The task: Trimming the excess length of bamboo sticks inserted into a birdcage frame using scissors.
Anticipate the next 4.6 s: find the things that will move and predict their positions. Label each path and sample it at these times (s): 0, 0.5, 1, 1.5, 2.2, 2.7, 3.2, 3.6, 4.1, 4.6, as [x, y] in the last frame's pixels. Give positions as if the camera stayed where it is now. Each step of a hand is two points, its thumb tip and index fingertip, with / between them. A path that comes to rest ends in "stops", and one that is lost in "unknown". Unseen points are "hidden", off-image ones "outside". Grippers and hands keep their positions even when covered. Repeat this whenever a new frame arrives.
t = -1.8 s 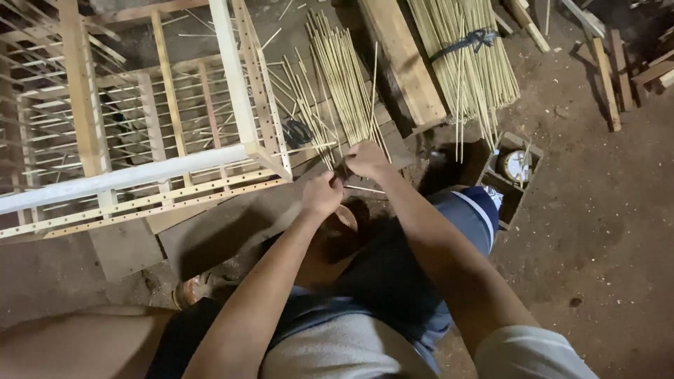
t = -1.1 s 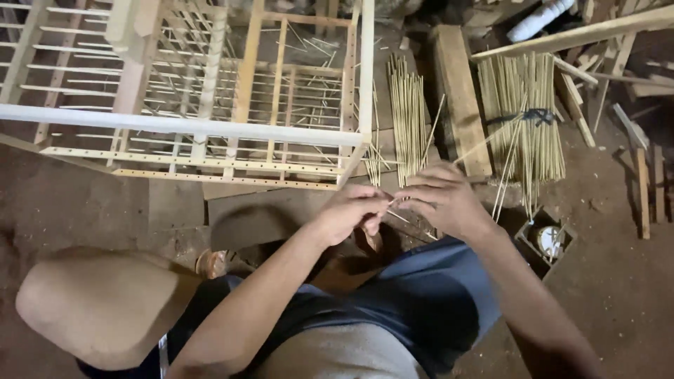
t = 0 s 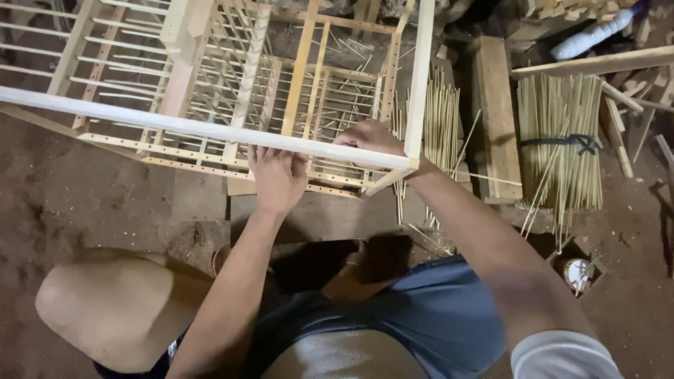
thin bamboo stick: [423, 166] [436, 175] [417, 177] [410, 174] [382, 158] [385, 166] [370, 159] [356, 173] [357, 156] [357, 156]
left hand: [298, 156]/[302, 151] [300, 159]/[306, 159] [301, 156]/[306, 144] [303, 159]/[306, 144] [292, 156]/[293, 155] [295, 162]/[295, 156] [282, 168]/[281, 166] [277, 165]/[276, 169] [339, 214]/[337, 205] [432, 213]/[426, 204]
right hand: [345, 155]/[341, 151] [338, 157]/[348, 161] [339, 165]/[349, 162] [330, 149]/[338, 156] [407, 141]/[397, 144] [332, 175]/[328, 173] [289, 137]/[298, 139] [270, 135]/[282, 142] [332, 213]/[335, 209] [457, 186]/[455, 189]

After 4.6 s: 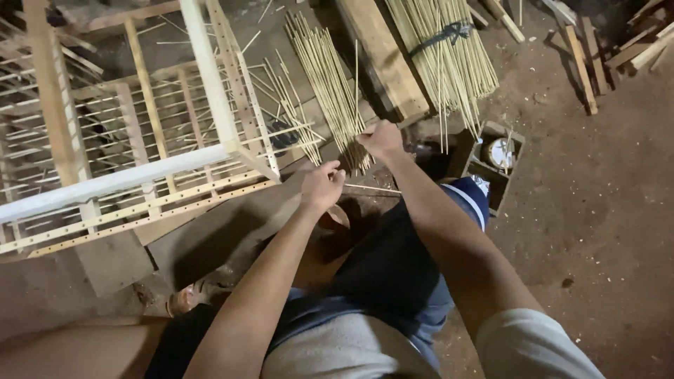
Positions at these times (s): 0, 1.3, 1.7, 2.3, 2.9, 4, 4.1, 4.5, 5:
thin bamboo stick: [357, 89] [374, 140] [295, 128] [271, 134] [257, 119] [240, 135] [235, 136] [217, 141] [205, 145]
left hand: [343, 175]/[338, 168] [246, 189]/[251, 197] [155, 180]/[158, 183] [170, 185]/[162, 163] [169, 182]/[162, 168] [144, 181]/[134, 176] [140, 184]/[127, 181] [123, 191]/[112, 179] [125, 193]/[101, 175]
right hand: [362, 137]/[362, 140] [298, 139]/[297, 140] [200, 147]/[217, 150] [183, 154]/[194, 158] [196, 146]/[220, 147] [164, 185]/[159, 182] [153, 165]/[153, 161] [126, 165]/[126, 157] [122, 170]/[145, 165]

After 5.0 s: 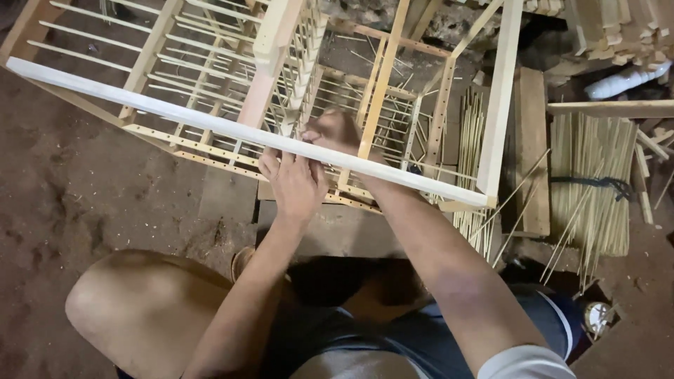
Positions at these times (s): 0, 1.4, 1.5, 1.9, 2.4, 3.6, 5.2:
thin bamboo stick: hidden [525, 173] [537, 172] [567, 225] [529, 204] [463, 171] [427, 159]
left hand: [316, 161]/[312, 138] [476, 226]/[466, 219] [477, 225]/[470, 221] [468, 240]/[458, 253] [375, 175]/[373, 178] [354, 151]/[356, 140] [339, 151]/[336, 141]
right hand: [301, 134]/[317, 140] [482, 205]/[482, 206] [488, 204]/[485, 207] [492, 245]/[495, 239] [481, 158]/[463, 155] [373, 139]/[385, 152] [367, 121]/[373, 128]

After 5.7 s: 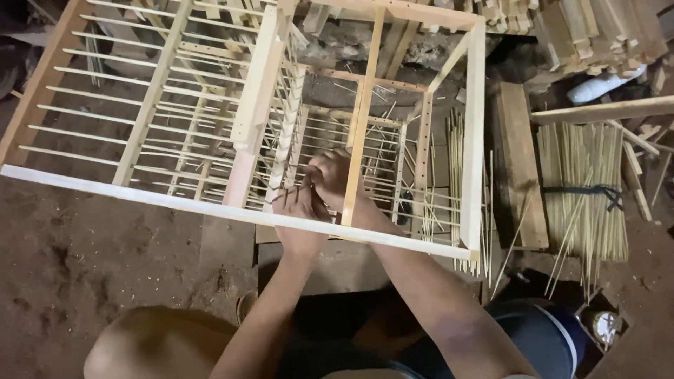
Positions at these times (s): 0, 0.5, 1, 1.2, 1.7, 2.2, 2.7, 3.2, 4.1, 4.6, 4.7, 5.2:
thin bamboo stick: hidden hidden hidden hidden hidden [482, 188] [494, 195] [567, 248] [453, 191] [446, 190] [440, 191] [414, 179]
left hand: [314, 193]/[310, 176] [310, 193]/[312, 175] [309, 195]/[311, 185] [332, 208]/[325, 197] [435, 259]/[426, 248] [448, 249]/[440, 241] [470, 257]/[455, 250] [487, 279]/[487, 283] [358, 169]/[346, 166] [349, 173]/[347, 165] [350, 172]/[346, 163] [338, 177]/[336, 180]
right hand: [302, 164]/[311, 170] [304, 168]/[309, 171] [304, 167]/[306, 174] [337, 211]/[339, 209] [468, 248]/[460, 245] [474, 237]/[469, 237] [472, 237]/[472, 242] [510, 276]/[507, 270] [370, 172]/[376, 176] [362, 167]/[367, 172] [356, 166]/[361, 171] [372, 167]/[373, 166]

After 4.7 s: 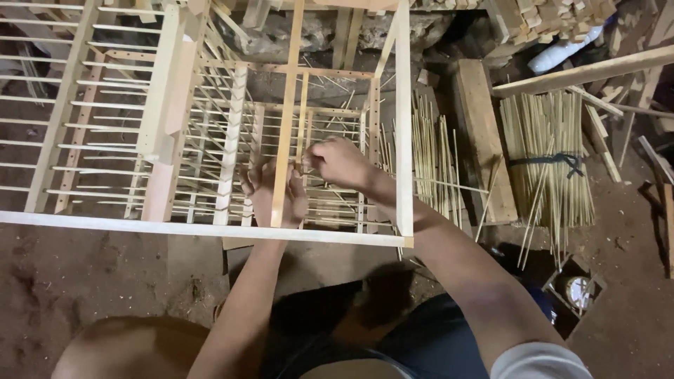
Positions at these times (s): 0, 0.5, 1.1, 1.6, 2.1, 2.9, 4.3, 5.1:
thin bamboo stick: [396, 177] [370, 168] [366, 170] [365, 161] [341, 164] hidden hidden hidden
thin bamboo stick: hidden hidden hidden hidden hidden hidden [468, 198] [412, 161]
left hand: [300, 167]/[295, 159] [294, 173]/[292, 177] [284, 174]/[285, 190] [271, 176]/[269, 171] [277, 181]/[271, 173] [437, 254]/[433, 237] [382, 254]/[375, 268] [303, 163]/[298, 152]
right hand: [314, 161]/[321, 164] [329, 160]/[331, 158] [353, 264]/[348, 266] [280, 157]/[287, 162] [256, 154]/[264, 164] [469, 222]/[463, 218] [413, 232]/[415, 230] [335, 155]/[334, 155]

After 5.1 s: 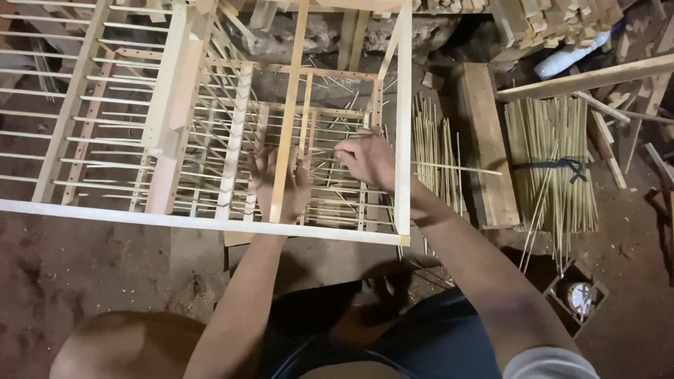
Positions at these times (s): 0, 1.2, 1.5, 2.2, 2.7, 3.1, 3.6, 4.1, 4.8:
thin bamboo stick: [413, 162] [395, 156] [366, 156] [350, 153] [333, 153] [333, 151] hidden hidden hidden
left hand: [304, 163]/[301, 152] [299, 161]/[290, 152] [300, 163]/[293, 155] [277, 166]/[275, 152] [285, 163]/[267, 151] [292, 162]/[265, 149] [314, 171]/[303, 155] [416, 268]/[413, 273] [418, 249]/[409, 245]
right hand: [337, 155]/[335, 155] [339, 154]/[341, 156] [321, 155]/[324, 159] [289, 109]/[294, 120] [292, 132]/[293, 131] [281, 145]/[289, 147] [318, 145]/[321, 142] [437, 202]/[435, 201] [429, 225]/[424, 224]

